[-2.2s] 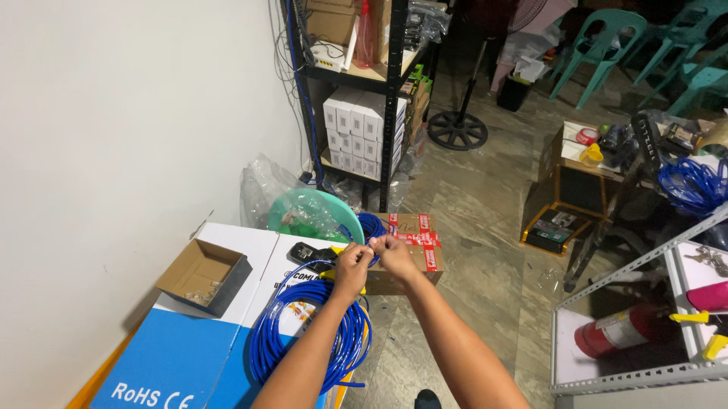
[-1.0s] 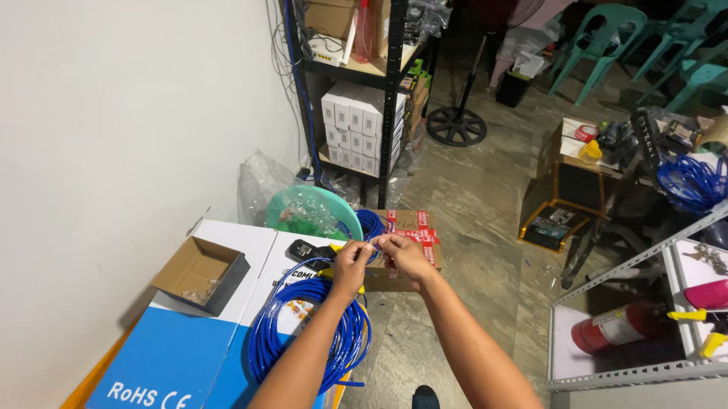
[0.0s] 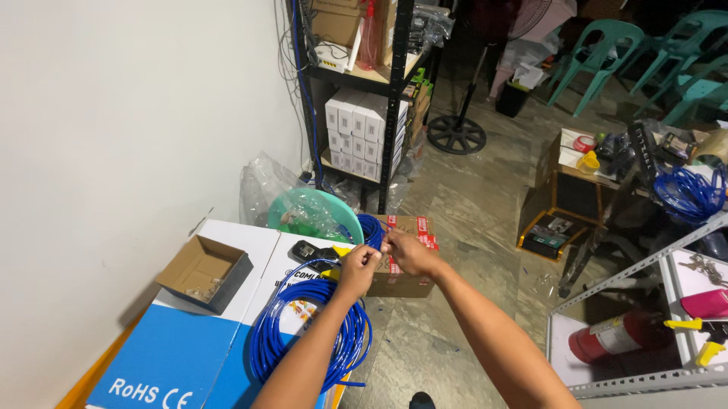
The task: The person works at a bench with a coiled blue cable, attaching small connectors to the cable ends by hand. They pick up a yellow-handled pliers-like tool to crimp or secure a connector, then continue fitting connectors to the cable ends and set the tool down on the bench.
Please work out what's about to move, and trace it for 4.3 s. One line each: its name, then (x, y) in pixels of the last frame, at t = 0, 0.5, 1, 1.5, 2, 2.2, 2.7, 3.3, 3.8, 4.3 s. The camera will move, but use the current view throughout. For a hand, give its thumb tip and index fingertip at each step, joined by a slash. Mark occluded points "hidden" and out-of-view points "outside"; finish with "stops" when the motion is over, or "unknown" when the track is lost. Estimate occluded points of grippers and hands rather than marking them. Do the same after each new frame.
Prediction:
right hand: (385, 247)/(386, 245) (397, 237)/(394, 237) (378, 246)/(377, 253) (376, 243)/(379, 250) (394, 240)/(383, 245) (382, 240)/(373, 249) (372, 241)/(373, 252) (382, 246)/(372, 248) (373, 247)/(372, 255) (371, 251)/(371, 235)

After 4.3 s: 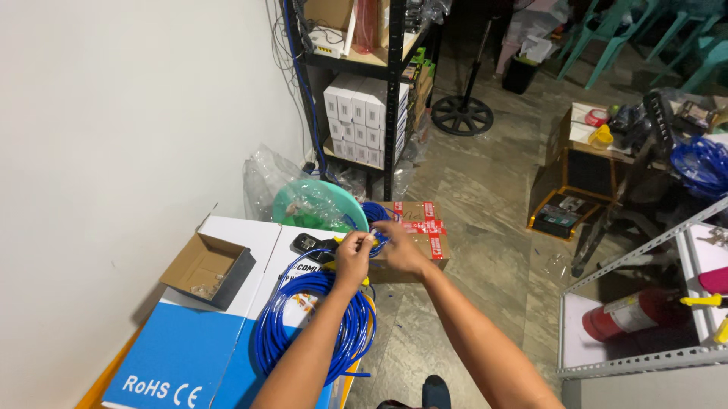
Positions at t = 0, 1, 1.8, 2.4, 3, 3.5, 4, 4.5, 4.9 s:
coiled blue network cable: (314, 324) (320, 320) (328, 319) (325, 317) stops
yellow-handled crimping tool: (326, 251) (407, 243) (423, 234) (412, 239) (411, 240) (411, 242) stops
left hand: (371, 237)/(371, 239) (391, 230)/(391, 231) (408, 244)/(407, 243) (405, 244)/(403, 243) (404, 246)/(403, 245) (403, 248)/(403, 249) (403, 249)/(401, 256) (404, 253)/(404, 260) (402, 256)/(402, 260)
right hand: (377, 239)/(377, 223) (402, 260)/(404, 268) (424, 255)/(415, 249) (415, 262)/(407, 259) (412, 263)/(409, 263) (411, 263)/(408, 260) (412, 265)/(412, 261) (411, 268)/(410, 265) (410, 272)/(406, 268)

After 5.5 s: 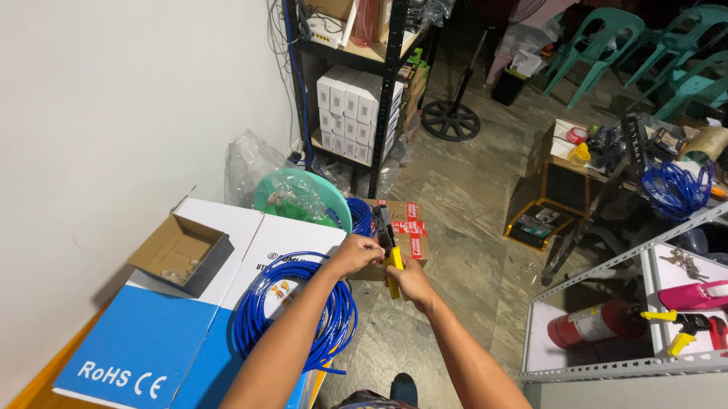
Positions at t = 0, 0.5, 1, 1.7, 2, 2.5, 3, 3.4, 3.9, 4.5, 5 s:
yellow-handled crimping tool: (390, 247) (389, 243) (391, 243) (389, 243) (388, 244) (405, 229) (324, 231) (301, 242) (307, 244) stops
left hand: (382, 253)/(381, 259) (380, 248)/(379, 256) (380, 250)/(382, 256) (379, 252)/(380, 256) (380, 252)/(381, 256) (372, 242)/(373, 246) (360, 226)/(363, 231) (351, 223)/(355, 225) (359, 230)/(359, 233) stops
right hand: (387, 270)/(384, 265) (388, 264)/(387, 257) (387, 265)/(386, 264) (384, 264)/(382, 262) (386, 266)/(384, 263) (402, 247)/(412, 234) (339, 247)/(346, 222) (337, 265)/(329, 249) (363, 223)/(363, 225) (367, 222)/(371, 228) (367, 219)/(370, 228)

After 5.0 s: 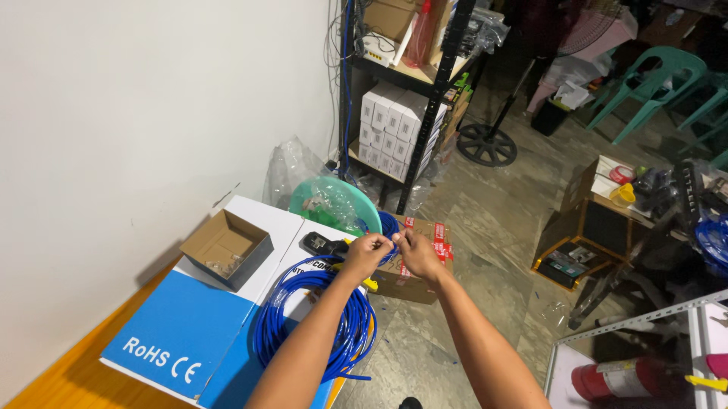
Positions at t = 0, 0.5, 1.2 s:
coiled blue network cable: (315, 319) (315, 322) (330, 314)
left hand: (391, 244)/(390, 246) (386, 236)/(387, 241) (352, 190)/(353, 180)
right hand: (395, 235)/(397, 245) (393, 230)/(388, 236) (390, 226)/(388, 231)

